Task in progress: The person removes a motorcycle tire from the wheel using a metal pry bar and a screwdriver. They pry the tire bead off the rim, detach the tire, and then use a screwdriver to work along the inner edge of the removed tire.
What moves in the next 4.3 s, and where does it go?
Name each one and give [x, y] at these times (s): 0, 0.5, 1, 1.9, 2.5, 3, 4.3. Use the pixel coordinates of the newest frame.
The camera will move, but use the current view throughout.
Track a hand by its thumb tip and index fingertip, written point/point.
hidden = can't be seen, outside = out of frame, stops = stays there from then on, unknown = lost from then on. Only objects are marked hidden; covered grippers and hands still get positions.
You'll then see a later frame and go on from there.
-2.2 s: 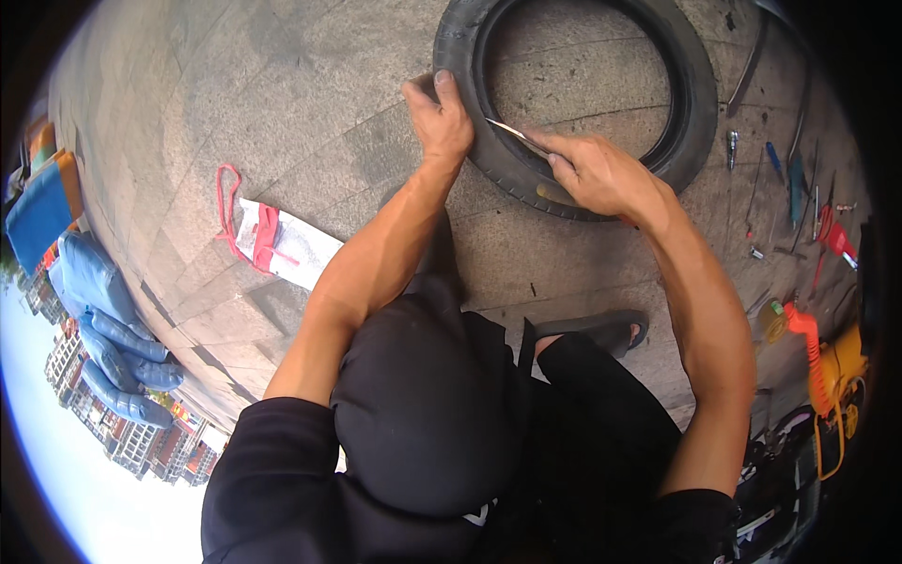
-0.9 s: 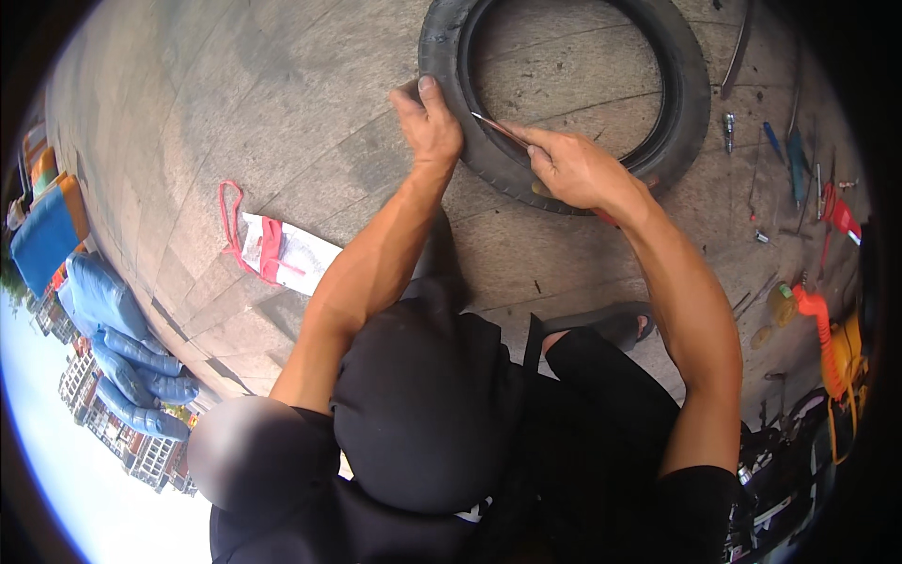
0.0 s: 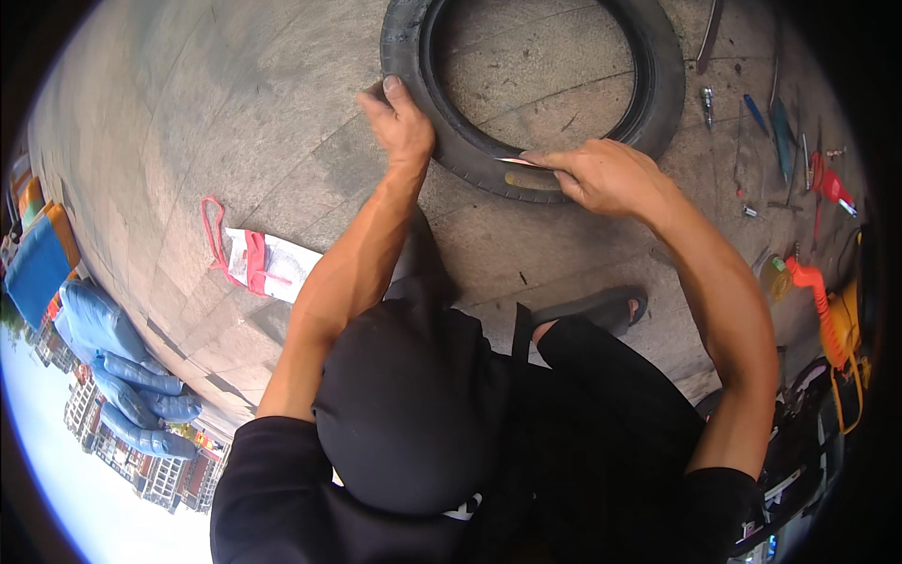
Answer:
red-handled flathead screwdriver: [578, 179] [588, 184] [555, 176] [580, 190] [543, 161] [553, 176] [534, 182]
left hand: [391, 77]/[385, 84] [389, 78]/[381, 87] [396, 76]/[388, 86] [399, 74]/[390, 83] [395, 75]/[386, 86] [395, 75]/[385, 85] [404, 92]/[385, 79]
right hand: [570, 179]/[530, 156] [581, 184]/[541, 157] [539, 172]/[492, 133] [569, 191]/[522, 152] [522, 166]/[483, 128] [530, 173]/[496, 139] [516, 171]/[470, 125]

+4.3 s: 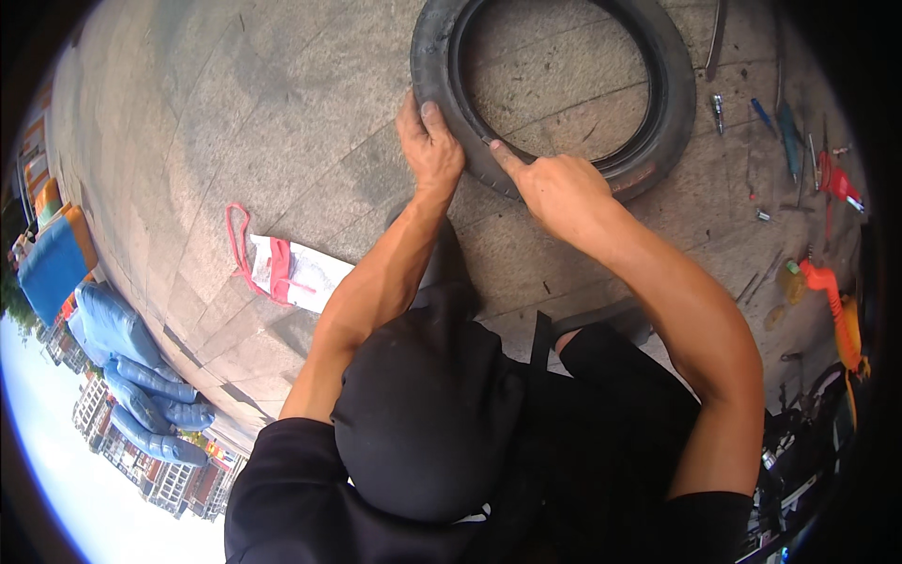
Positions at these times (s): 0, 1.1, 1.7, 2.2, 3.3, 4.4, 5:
black motorcycle tire: [554, 78] [554, 77] [554, 78] [554, 79] [554, 75] [549, 46] [549, 53]
red-handled flathead screwdriver: [558, 190] [554, 162] [523, 176] [515, 175] [549, 198] [595, 138] [577, 195]
left hand: [432, 104]/[412, 91] [437, 103]/[417, 90] [439, 103]/[421, 92] [440, 103]/[423, 90] [448, 104]/[419, 91] [449, 92]/[408, 76] [452, 95]/[409, 78]
right hand: [540, 179]/[496, 136] [535, 152]/[496, 107] [510, 168]/[488, 124] [493, 146]/[478, 100] [533, 177]/[506, 132] [595, 156]/[560, 113] [561, 186]/[541, 149]

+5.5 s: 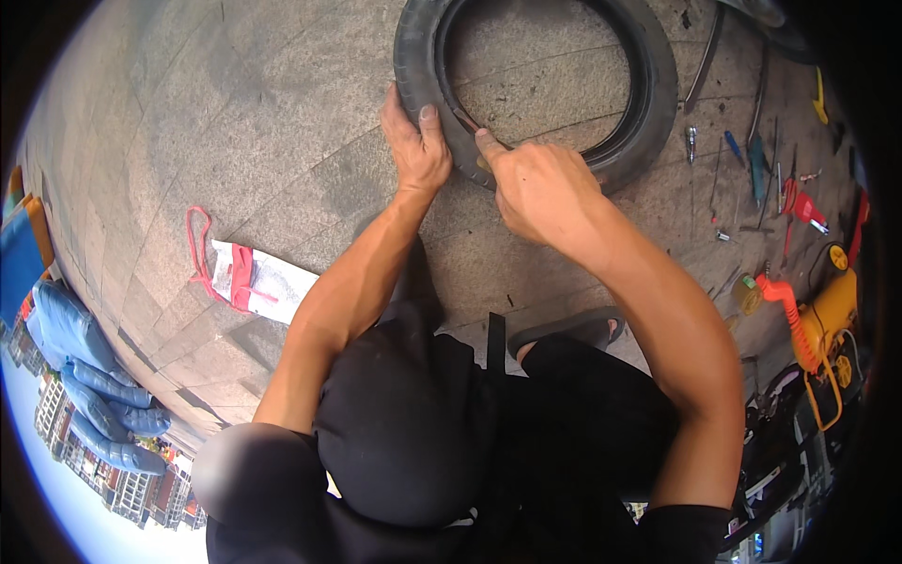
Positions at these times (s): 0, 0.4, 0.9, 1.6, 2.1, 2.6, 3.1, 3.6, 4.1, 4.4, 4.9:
red-handled flathead screwdriver: [524, 179] [512, 174] [511, 172] [600, 217] [690, 208] [678, 183] [677, 191] [674, 197] [633, 200] [620, 199] [610, 209]
right hand: [515, 180]/[498, 147] [511, 165]/[491, 126] [507, 181]/[487, 133] [596, 221]/[559, 178] [681, 194]/[656, 153] [671, 167]/[660, 130] [663, 180]/[655, 143] [669, 191]/[664, 156] [623, 196]/[645, 154] [609, 194]/[636, 160] [599, 199]/[627, 166]

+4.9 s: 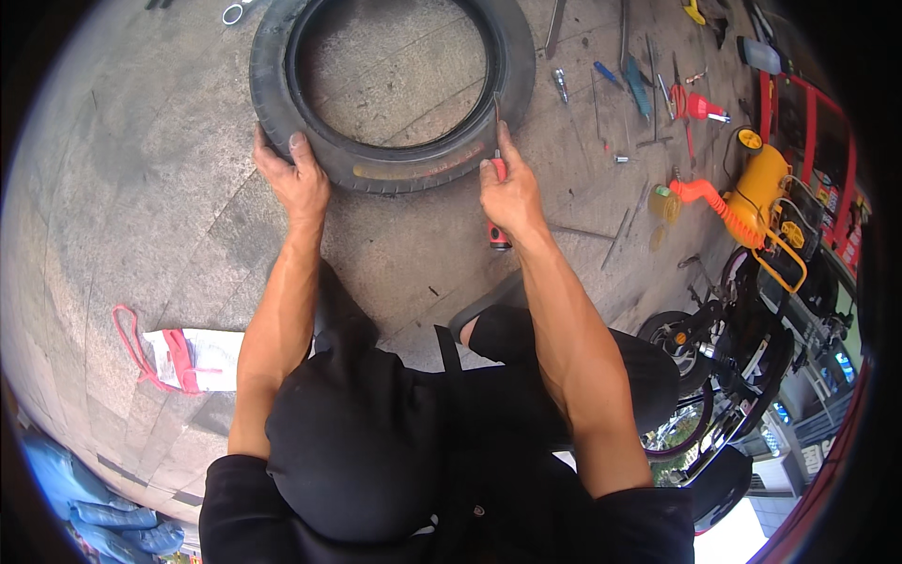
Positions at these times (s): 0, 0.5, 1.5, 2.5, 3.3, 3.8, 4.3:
red-handled flathead screwdriver: [498, 172] [493, 159] [472, 178] [485, 161] stops
right hand: [484, 166]/[502, 126] [476, 152]/[495, 122] [465, 160]/[488, 129] [474, 152]/[494, 123] stops

